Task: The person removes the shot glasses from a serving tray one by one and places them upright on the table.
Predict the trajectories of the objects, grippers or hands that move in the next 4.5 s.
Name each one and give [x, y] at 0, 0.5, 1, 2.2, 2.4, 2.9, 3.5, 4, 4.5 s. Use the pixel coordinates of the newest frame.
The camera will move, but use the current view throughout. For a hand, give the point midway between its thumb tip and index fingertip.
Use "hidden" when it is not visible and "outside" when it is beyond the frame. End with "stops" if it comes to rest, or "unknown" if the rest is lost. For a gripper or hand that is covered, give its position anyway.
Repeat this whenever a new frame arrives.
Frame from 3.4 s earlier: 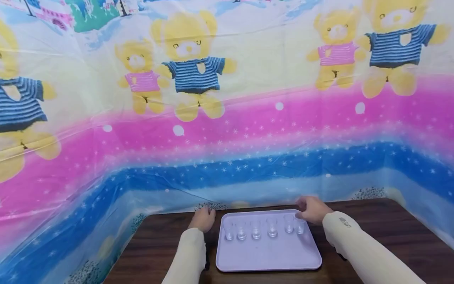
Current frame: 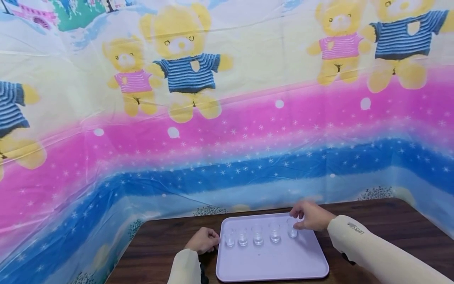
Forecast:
clear shot glass: [293, 230] [293, 229] [303, 222] [318, 220] stops
right hand: [284, 218] [284, 219] [293, 212] [309, 211] [308, 213] [308, 213] [298, 209] [285, 214] [270, 223]

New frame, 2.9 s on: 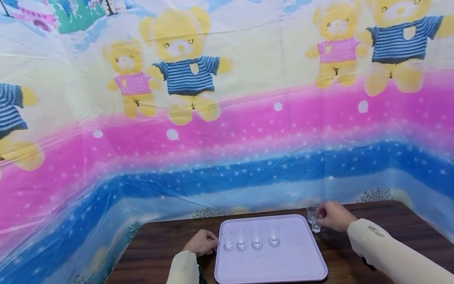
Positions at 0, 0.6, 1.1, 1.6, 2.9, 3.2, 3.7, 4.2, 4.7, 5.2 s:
clear shot glass: [274, 237] [274, 237] [274, 237] [274, 237] [282, 232] [290, 228] [309, 227] [322, 230] stops
right hand: [307, 215] [297, 212] [284, 216] [269, 225] [274, 222] [283, 218] [300, 219] [313, 221] [311, 223] [310, 219]

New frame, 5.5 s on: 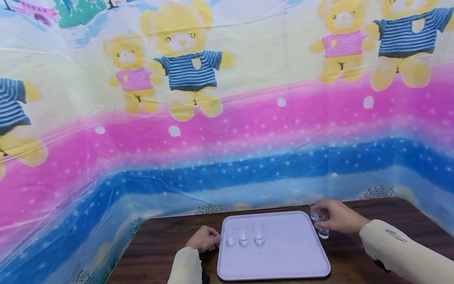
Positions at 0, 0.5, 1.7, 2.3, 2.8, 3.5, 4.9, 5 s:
clear shot glass: [260, 235] [260, 235] [259, 234] [270, 234] [290, 238] [317, 234] [330, 239] [328, 239]
right hand: [304, 214] [278, 218] [252, 225] [262, 225] [282, 229] [307, 226] [320, 228] [318, 225]

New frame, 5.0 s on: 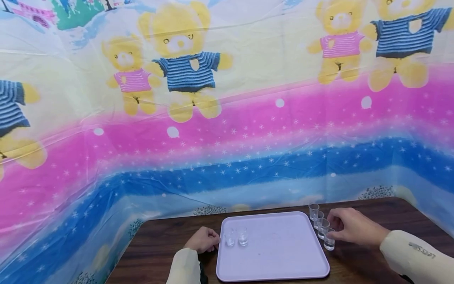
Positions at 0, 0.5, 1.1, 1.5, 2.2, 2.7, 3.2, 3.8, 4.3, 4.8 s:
clear shot glass: [243, 237] [243, 237] [243, 237] [243, 237] [243, 237] [246, 235] [264, 235] [294, 235] [319, 240] [335, 247]
right hand: [317, 226] [300, 218] [272, 219] [252, 221] [234, 226] [238, 226] [255, 225] [285, 226] [310, 230] [325, 237]

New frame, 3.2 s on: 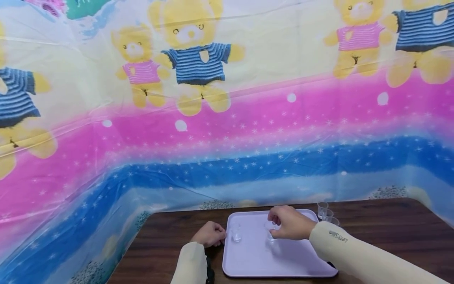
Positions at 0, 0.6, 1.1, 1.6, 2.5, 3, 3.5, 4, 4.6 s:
clear shot glass: [272, 233] [303, 234] [329, 239] [346, 247] stops
right hand: [263, 222] [294, 224] [320, 229] [335, 236] [338, 240] [328, 229] [303, 219] [278, 216] [248, 218]

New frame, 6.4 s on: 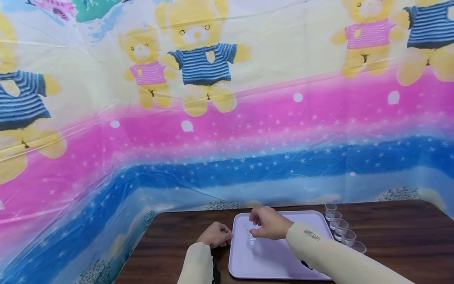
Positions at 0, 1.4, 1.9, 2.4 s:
clear shot glass: [252, 233] [320, 235] [350, 250] [367, 269]
right hand: [245, 223] [312, 226] [341, 241] [355, 257]

